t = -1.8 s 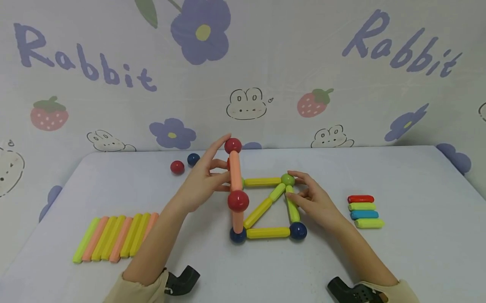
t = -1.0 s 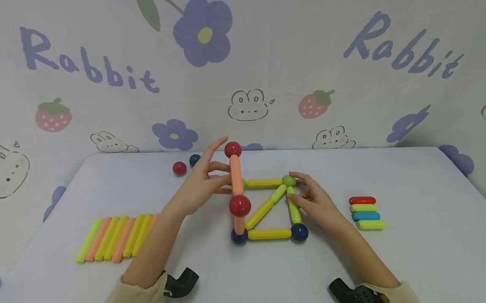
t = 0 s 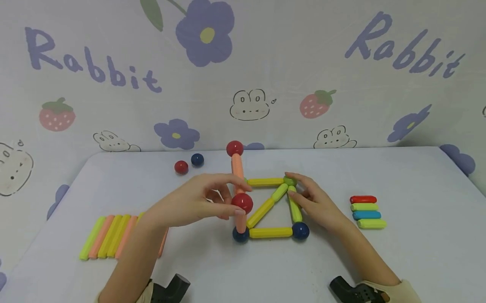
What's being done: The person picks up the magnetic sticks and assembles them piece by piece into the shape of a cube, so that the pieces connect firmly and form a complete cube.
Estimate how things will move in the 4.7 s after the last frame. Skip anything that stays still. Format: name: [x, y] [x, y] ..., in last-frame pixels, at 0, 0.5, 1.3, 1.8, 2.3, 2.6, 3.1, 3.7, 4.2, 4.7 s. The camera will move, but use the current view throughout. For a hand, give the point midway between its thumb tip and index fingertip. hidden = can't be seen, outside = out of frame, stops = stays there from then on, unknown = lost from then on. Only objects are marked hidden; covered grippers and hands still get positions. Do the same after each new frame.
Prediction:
magnetic stick-and-ball cube frame: [263, 199] [260, 193] [252, 180] stops
long peach magnetic stick: [163, 242] [163, 242] [163, 242] [163, 242] [163, 242] [163, 242] [163, 242] [172, 239] [180, 244] [187, 236]
left hand: [250, 198] [240, 183] [221, 152] [226, 151] [217, 151] [203, 160] [178, 193] [191, 215] [201, 229] [205, 216]
right hand: [287, 181] [293, 181] [286, 198] [282, 210] [281, 197] [280, 191] stops

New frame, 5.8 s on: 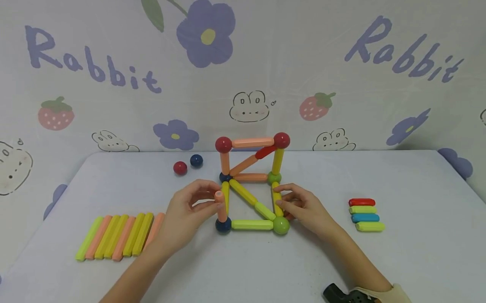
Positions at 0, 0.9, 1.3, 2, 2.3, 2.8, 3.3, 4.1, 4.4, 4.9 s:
red magnetic ball: [180, 168] [180, 168] [180, 168] [181, 174] [182, 174] [187, 167] [206, 176] [220, 189] stops
left hand: [227, 191] [195, 153] [196, 162] [195, 170] [197, 169] [203, 165] [221, 176] [233, 186] [229, 186] [195, 192]

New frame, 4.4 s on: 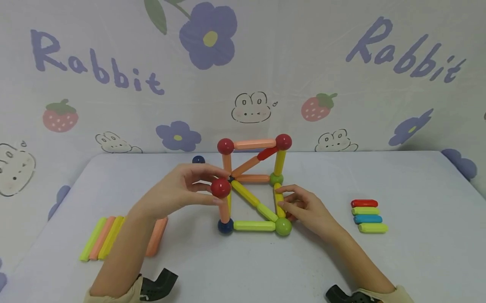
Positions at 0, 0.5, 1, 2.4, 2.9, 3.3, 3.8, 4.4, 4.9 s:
long peach magnetic stick: [157, 237] [157, 237] [157, 237] [189, 222] [193, 180] [200, 163] [210, 166] [222, 170] [222, 168]
left hand: [231, 186] [197, 192] [179, 210] [203, 199] [196, 163] [200, 149] [212, 151] [227, 156] [226, 156]

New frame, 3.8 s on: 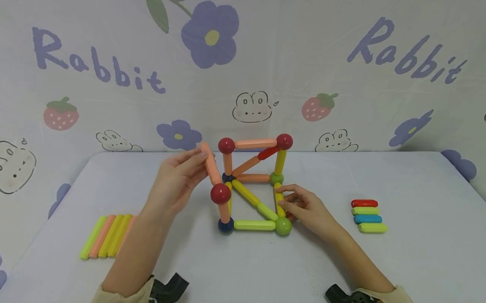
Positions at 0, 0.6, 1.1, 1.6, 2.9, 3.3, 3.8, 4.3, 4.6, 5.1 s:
long peach magnetic stick: [211, 165] [222, 169] stops
long lime-green magnetic stick: [93, 237] [93, 237] [93, 237] [93, 237] [93, 237] [90, 237] [87, 234] [127, 232] [160, 235] [216, 242]
short red magnetic stick: [364, 203] [364, 203] [364, 203] [364, 203] [364, 203] [364, 201] [363, 199] [360, 189] [353, 185] [333, 185]
left hand: [213, 151] [227, 155] [227, 155] [199, 174] [110, 217] [115, 219] [114, 214] [157, 214] [185, 218] [230, 228]
right hand: [278, 193] [279, 193] [279, 193] [285, 189] [351, 194] [350, 195] [351, 194] [346, 186] [341, 183] [321, 184]

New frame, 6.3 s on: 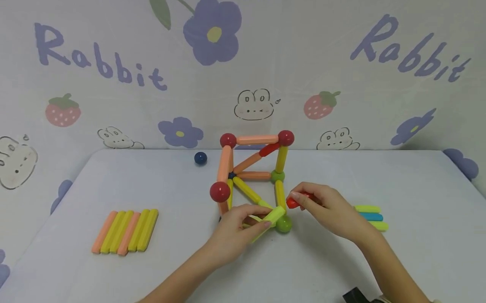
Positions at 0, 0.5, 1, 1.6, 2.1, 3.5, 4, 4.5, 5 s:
long lime-green magnetic stick: [267, 222] [267, 223] [263, 222] [265, 226] [263, 232] [185, 169] [203, 181] [216, 183] [217, 179]
short red magnetic stick: [299, 201] [297, 204] [299, 205] [289, 196] [288, 202] [162, 129] [191, 151] [211, 162] [215, 160]
left hand: [274, 212] [273, 212] [270, 211] [271, 212] [273, 215] [192, 150] [208, 166] [223, 177] [221, 160]
right hand: [289, 195] [285, 201] [286, 202] [293, 183] [290, 181] [278, 196] stops

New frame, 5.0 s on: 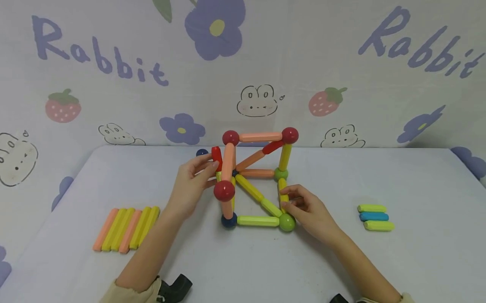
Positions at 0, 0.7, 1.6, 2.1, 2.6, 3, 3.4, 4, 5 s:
magnetic stick-and-ball cube frame: [258, 178] [258, 178] [258, 178] [258, 178] [258, 177] [263, 175] [264, 171] [267, 171] [268, 174]
long peach magnetic stick: [227, 210] [227, 210] [227, 210] [227, 210] [227, 208] [228, 198] [224, 175] [229, 155] [231, 155]
red magnetic ball: [224, 191] [224, 191] [224, 191] [224, 191] [225, 188] [226, 178] [222, 156] [228, 135] [231, 136]
long peach magnetic stick: [228, 162] [228, 162] [228, 162] [228, 162] [229, 159] [234, 152] [242, 139] [256, 131] [259, 133]
long lime-green magnetic stick: [219, 177] hidden [234, 186] [233, 186] [234, 185] [237, 182] [239, 168] [247, 155] [249, 157]
short red magnetic stick: [217, 157] [222, 154] hidden hidden hidden [242, 153] [252, 141] [269, 139] [272, 142]
left hand: [224, 158] [228, 153] [232, 154] [228, 180] [233, 208] [235, 201] [228, 186] [234, 176] [234, 175]
right hand: [281, 195] [281, 194] [281, 194] [281, 195] [280, 196] [280, 198] [273, 206] [254, 213] [263, 217]

